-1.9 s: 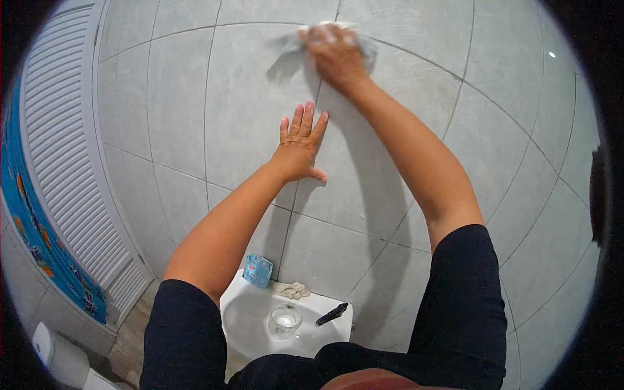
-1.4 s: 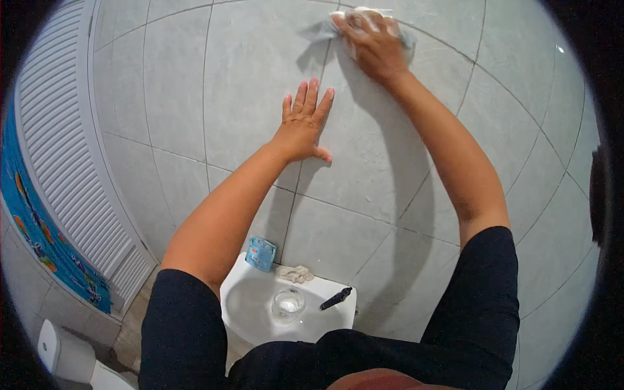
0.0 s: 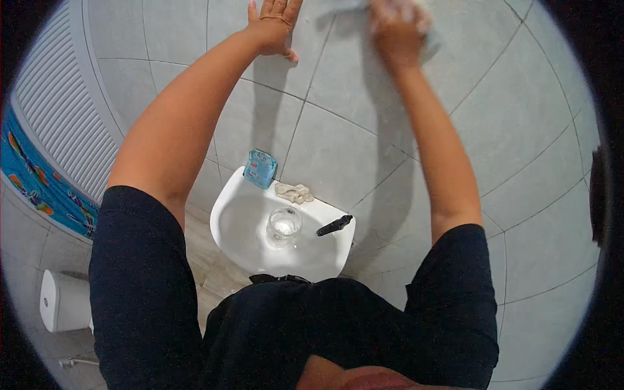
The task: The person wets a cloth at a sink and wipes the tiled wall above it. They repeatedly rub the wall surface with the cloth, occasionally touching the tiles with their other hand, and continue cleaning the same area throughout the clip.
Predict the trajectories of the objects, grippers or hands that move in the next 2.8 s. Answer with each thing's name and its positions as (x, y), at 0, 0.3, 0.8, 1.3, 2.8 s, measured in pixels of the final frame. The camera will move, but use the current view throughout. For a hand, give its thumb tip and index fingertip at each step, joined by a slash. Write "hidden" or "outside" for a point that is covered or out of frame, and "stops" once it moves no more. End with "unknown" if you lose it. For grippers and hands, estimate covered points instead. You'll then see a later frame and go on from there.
white and gray cloth: (402, 18) (344, 103) (349, 133) (403, 110) (471, 165)
right hand: (371, 17)/(364, 1) (338, 105)/(324, 94) (342, 134)/(332, 122) (393, 118)/(390, 98) (467, 166)/(479, 159)

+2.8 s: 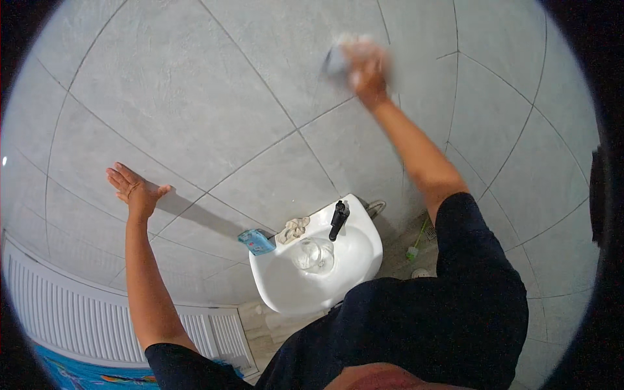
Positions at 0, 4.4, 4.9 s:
white and gray cloth: (351, 58) (401, 133) (405, 147)
left hand: (167, 186)/(115, 163) (174, 71)/(154, 45) (188, 66)/(172, 37)
right hand: (352, 63)/(347, 46) (392, 127)/(406, 123) (399, 142)/(404, 138)

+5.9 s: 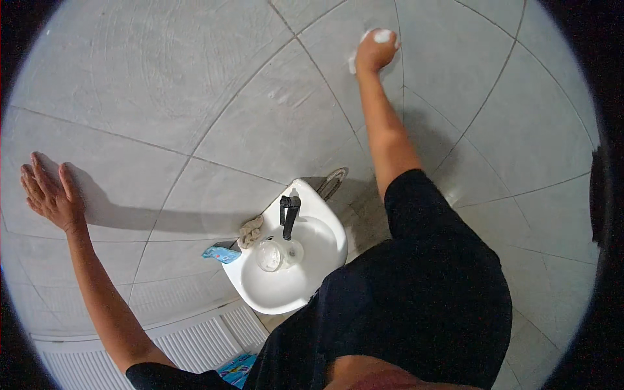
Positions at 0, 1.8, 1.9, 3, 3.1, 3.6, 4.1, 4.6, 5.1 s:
white and gray cloth: (374, 47) (347, 52) (335, 47) (349, 94) (311, 80) (382, 91) (385, 70) (334, 60) (335, 130)
left hand: (61, 160)/(34, 152) (122, 34)/(94, 9) (122, 34)/(94, 9) (124, 29)/(99, 3) (119, 35)/(95, 8) (126, 28)/(101, 1) (126, 29)/(99, 6) (126, 33)/(96, 5) (227, 79)/(181, 67)
right hand: (375, 30)/(383, 34) (332, 58)/(349, 44) (317, 61)/(330, 44) (327, 98)/(349, 88) (299, 94)/(321, 66) (381, 79)/(395, 81) (378, 71)/(392, 61) (320, 74)/(325, 53) (322, 123)/(308, 105)

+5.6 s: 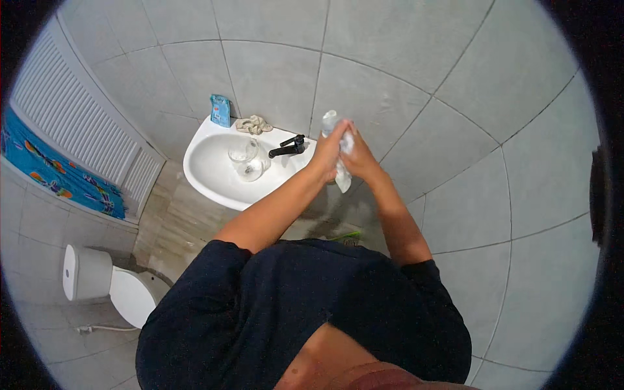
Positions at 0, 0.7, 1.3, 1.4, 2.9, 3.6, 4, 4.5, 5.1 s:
white and gray cloth: (338, 148) (353, 79) (341, 78) (278, 67) (310, 120) (358, 94) (371, 89) (323, 52) (224, 27)
left hand: (341, 119)/(349, 124) (355, 85)/(350, 60) (347, 82)/(327, 64) (295, 64)/(269, 65) (297, 113)/(302, 122) (373, 110)/(355, 84) (376, 106)/(365, 78) (336, 64)/(311, 45) (244, 23)/(222, 21)
right hand: (337, 145)/(339, 121) (397, 81)/(389, 62) stops

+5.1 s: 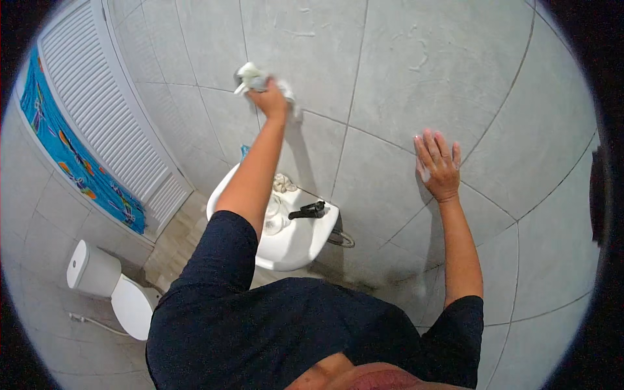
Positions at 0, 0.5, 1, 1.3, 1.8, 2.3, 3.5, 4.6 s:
white and gray cloth: (261, 84) (307, 36) (315, 0) outside outside outside outside (269, 87)
left hand: (281, 82)/(260, 76) (319, 55)/(297, 26) (316, 21)/outside outside outside outside outside (269, 94)/(260, 72)
right hand: (422, 158)/(417, 139) (428, 162)/(423, 144) (410, 101)/(412, 74) (410, 98)/(414, 71) (413, 100)/(416, 73) (411, 100)/(415, 72) (421, 103)/(423, 76) (424, 99)/(427, 73)

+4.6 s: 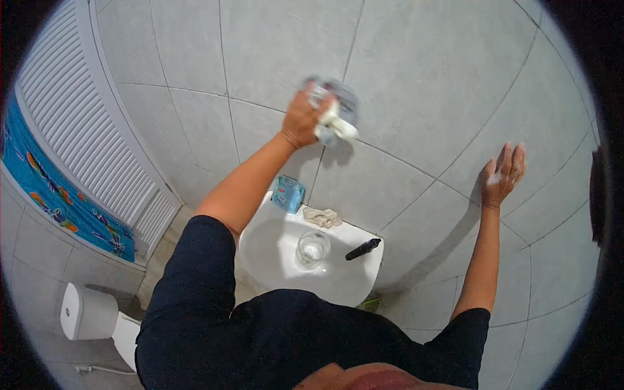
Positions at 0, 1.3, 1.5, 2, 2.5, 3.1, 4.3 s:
white and gray cloth: (331, 110) outside outside outside outside (432, 150) (444, 116)
left hand: (326, 117)/(323, 89) outside (348, 11)/outside outside outside (413, 152)/(431, 139) unknown
right hand: (494, 158)/(508, 143) (494, 161)/(507, 144) (493, 161)/(506, 144) (490, 160)/(504, 143) (487, 160)/(502, 143) (469, 160)/(484, 137) (446, 115)/(449, 102)

